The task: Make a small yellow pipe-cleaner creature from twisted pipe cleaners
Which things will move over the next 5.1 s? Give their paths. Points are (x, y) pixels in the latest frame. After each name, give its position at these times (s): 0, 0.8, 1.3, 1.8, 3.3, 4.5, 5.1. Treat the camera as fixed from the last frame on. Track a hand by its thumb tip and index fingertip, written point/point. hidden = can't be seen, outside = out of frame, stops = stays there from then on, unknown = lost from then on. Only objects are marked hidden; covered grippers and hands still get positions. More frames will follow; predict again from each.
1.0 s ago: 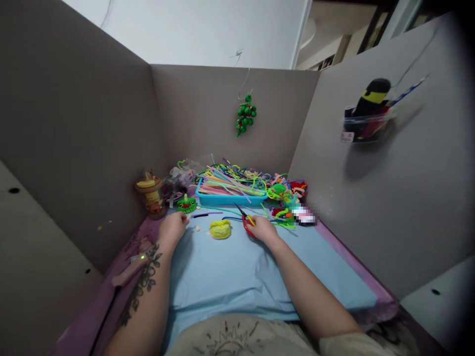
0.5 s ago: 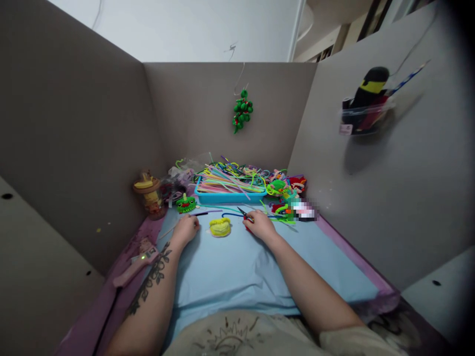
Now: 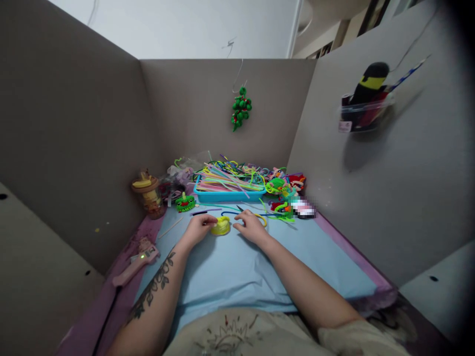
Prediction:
small white pipe-cleaner eye: (216, 222) (210, 225) hidden hidden (222, 215) (226, 219) (230, 219)
left hand: (215, 225)/(218, 224) (210, 222)/(208, 220) (195, 208)/(196, 209) unknown
right hand: (235, 225)/(234, 219) (233, 226)/(233, 221) (233, 226)/(232, 221) (230, 230)/(229, 225) (230, 227)/(230, 229) (230, 225)/(227, 225) (231, 221)/(232, 218)

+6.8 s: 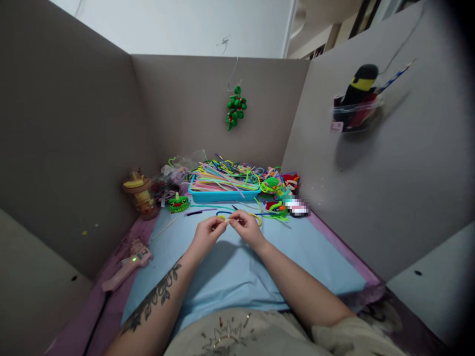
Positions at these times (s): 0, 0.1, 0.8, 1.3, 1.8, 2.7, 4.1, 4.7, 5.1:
left hand: (226, 223)/(225, 228) (226, 224)/(225, 230) (211, 213)/(213, 209) (216, 232)/(217, 212) (216, 232)/(217, 211) (209, 224)/(208, 225) (209, 226)/(211, 224) (191, 218)/(193, 216) (186, 219)/(185, 216)
right hand: (231, 220)/(230, 221) (230, 221)/(231, 225) (231, 218)/(230, 220) (223, 220)/(223, 223) (223, 221)/(224, 222) (222, 223)/(219, 222) (222, 222)/(219, 219) (238, 212)/(235, 206) (232, 213)/(231, 214)

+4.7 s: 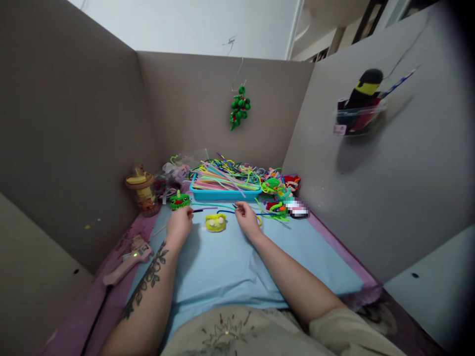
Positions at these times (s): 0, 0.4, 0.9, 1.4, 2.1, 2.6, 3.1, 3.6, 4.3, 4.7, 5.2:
red and yellow scissors: (256, 221) (256, 221) (256, 221) (256, 221) (256, 221) (240, 211) (242, 210) (253, 214) stops
long blue pipe cleaner: (257, 214) (258, 214) (256, 213) (272, 189) (186, 165) (189, 177) (181, 182) (184, 190) (182, 218) (182, 213) (181, 221)
left hand: (192, 215)/(194, 213) (187, 217)/(186, 213) (204, 217)/(207, 216) (211, 211)/(214, 212) (192, 202)/(190, 198) (203, 207)/(195, 194) (212, 207)/(208, 205) (217, 212)/(213, 210) (218, 216)/(216, 215) stops
right hand: (239, 211)/(236, 205) (233, 212)/(231, 213) (235, 201)/(233, 203) (276, 189)/(275, 189) (235, 217)/(235, 213) (241, 221)/(239, 215) (243, 218)/(240, 213) (226, 214)/(222, 207) (226, 215)/(224, 217) stops

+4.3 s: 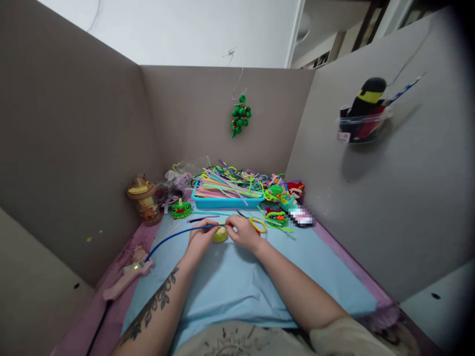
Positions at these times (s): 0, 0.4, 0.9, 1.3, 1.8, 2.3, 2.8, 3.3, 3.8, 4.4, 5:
long blue pipe cleaner: (182, 231) (183, 226) (181, 234) (182, 234) (182, 226) (182, 229) (181, 226) (187, 252) (207, 269) (196, 225) (201, 224)
left hand: (220, 227)/(218, 225) (220, 228)/(217, 226) (222, 228)/(219, 227) (224, 229)/(220, 228) (224, 229)/(221, 228) (223, 229)/(220, 227) (223, 229)/(220, 227) (221, 229)/(219, 229) (218, 229)/(222, 230) (220, 228)/(217, 225) (229, 238)/(231, 236)

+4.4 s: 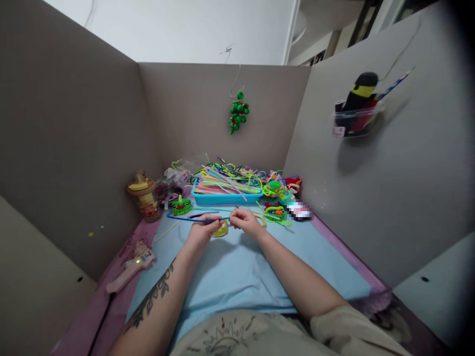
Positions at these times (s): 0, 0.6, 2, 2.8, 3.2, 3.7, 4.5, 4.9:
long blue pipe cleaner: (197, 220) (202, 218) (202, 229) (198, 233) (179, 237) (175, 244) (179, 247) (180, 248)
left hand: (221, 222)/(218, 219) (230, 232)/(231, 230) (202, 217)/(204, 214) (172, 213)/(171, 215) (217, 217)/(219, 216) (212, 219)/(215, 218) (218, 222)/(220, 221) (219, 222)/(221, 221)

